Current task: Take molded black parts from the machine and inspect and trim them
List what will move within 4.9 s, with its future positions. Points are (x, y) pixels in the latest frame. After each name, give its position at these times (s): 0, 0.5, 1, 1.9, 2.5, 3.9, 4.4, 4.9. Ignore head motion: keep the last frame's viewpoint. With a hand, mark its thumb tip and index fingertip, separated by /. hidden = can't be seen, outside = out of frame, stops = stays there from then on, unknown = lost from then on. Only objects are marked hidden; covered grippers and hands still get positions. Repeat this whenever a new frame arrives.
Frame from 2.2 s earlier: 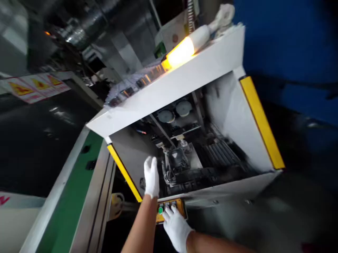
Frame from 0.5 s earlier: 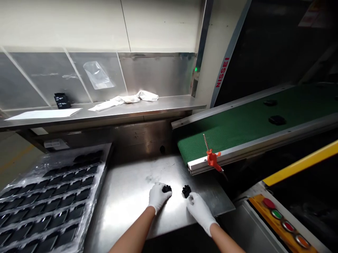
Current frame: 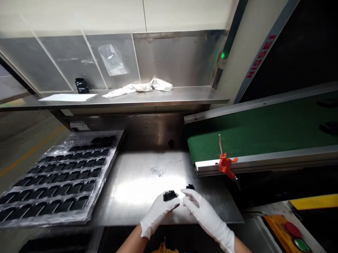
black molded plastic part: (170, 196) (181, 213) (177, 211) (164, 218) (169, 218) (166, 222) (170, 216) (171, 216)
black molded plastic part: (190, 188) (190, 188) (190, 188) (191, 191) (183, 216) (185, 215) (181, 218) (188, 211)
left hand: (182, 198)/(178, 200) (171, 192)/(184, 224) (167, 190)/(188, 206) (169, 209)/(170, 211) (182, 217)/(182, 222) (167, 225)/(171, 211) (175, 223)/(177, 213) (170, 220)/(173, 204)
right hand: (184, 198)/(180, 193) (188, 207)/(187, 210) (192, 201)/(190, 197) (191, 196)/(190, 191) (180, 213)/(185, 226) (183, 214)/(181, 209) (181, 218)/(181, 212) (187, 209)/(191, 203)

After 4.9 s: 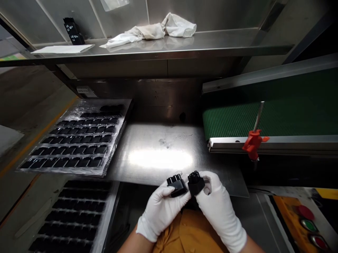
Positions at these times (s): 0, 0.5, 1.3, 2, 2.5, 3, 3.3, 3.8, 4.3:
black molded plastic part: (176, 186) (178, 186) (174, 191) (184, 212) (164, 183) (169, 190) (167, 189) (173, 194) (168, 206)
black molded plastic part: (196, 183) (193, 189) (195, 197) (205, 198) (191, 172) (192, 167) stops
left hand: (175, 190)/(180, 175) (183, 189)/(184, 178) (189, 200)/(180, 178) (187, 210)/(198, 192) (177, 182)/(169, 167) (164, 174)/(176, 175) (157, 173)/(174, 175) (166, 179)/(177, 182) (173, 197)/(170, 195)
right hand: (194, 182)/(198, 176) (203, 191)/(195, 179) (208, 196)/(204, 187) (204, 194)/(208, 188) (194, 170)/(194, 168) (197, 165)/(196, 165) (210, 167)/(210, 164) (235, 148)/(251, 143) unknown

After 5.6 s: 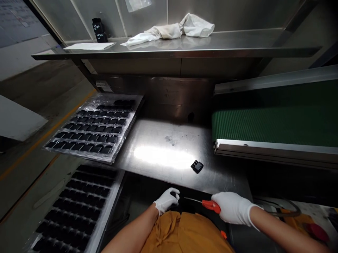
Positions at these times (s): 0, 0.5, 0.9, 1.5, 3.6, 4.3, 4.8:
black molded plastic part: (174, 195) (175, 193) (179, 199) (169, 197) (164, 195) (161, 202) (159, 205)
red air blow gun with metal nozzle: (211, 205) (206, 204) (209, 202) (206, 211) (215, 214) (225, 229) (230, 236)
left hand: (179, 203)/(178, 194) (182, 196)/(177, 194) (176, 209)/(183, 195) (173, 190)/(172, 190) (163, 183)/(164, 186) (157, 191)/(157, 191) (156, 191)/(157, 194)
right hand: (223, 214)/(218, 212) (219, 211)/(214, 210) (221, 210)/(216, 208) (217, 217)/(213, 214) (216, 217)/(210, 215) (227, 231)/(206, 210) (229, 231)/(205, 207)

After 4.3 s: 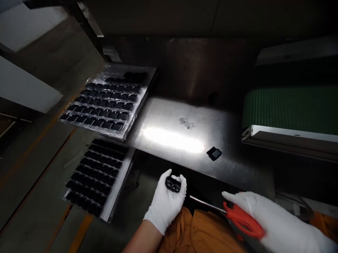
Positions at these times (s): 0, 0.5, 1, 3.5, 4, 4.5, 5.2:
black molded plastic part: (173, 184) (173, 189) (173, 193) (86, 76) hidden hidden hidden
red air blow gun with metal nozzle: (242, 220) (247, 227) (246, 231) hidden hidden (234, 150) (256, 200)
left hand: (169, 174)/(169, 174) (170, 174)/(170, 177) (171, 182)/(170, 176) (95, 77)/(81, 71) (96, 78)/(97, 78) (141, 79)/(144, 80) (212, 156)/(213, 151)

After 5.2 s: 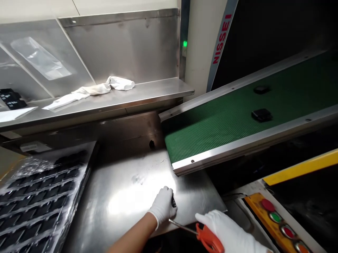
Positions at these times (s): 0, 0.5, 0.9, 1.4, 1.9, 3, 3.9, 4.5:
black molded plastic part: (173, 201) (171, 252) outside outside outside outside outside outside
red air blow gun with metal nozzle: (208, 238) (206, 251) outside outside outside outside outside outside
left hand: (173, 205)/(173, 198) outside/(173, 244) outside outside (163, 251)/(162, 247) (154, 243)/(153, 242) (149, 241)/(152, 241) (155, 239)/(156, 246)

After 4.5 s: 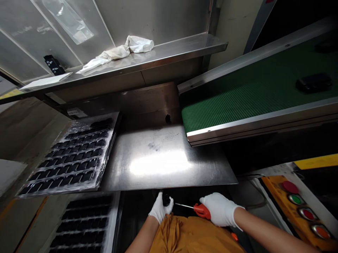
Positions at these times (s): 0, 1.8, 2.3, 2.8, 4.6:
black molded plastic part: (166, 200) hidden hidden (165, 198) (171, 189)
red air blow gun with metal nozzle: (202, 211) (203, 204) (209, 197) (282, 108) (249, 120)
right hand: (212, 220)/(207, 213) (213, 213)/(212, 209) (214, 204)/(208, 198) (257, 115)/(263, 110) (179, 181)/(182, 165)

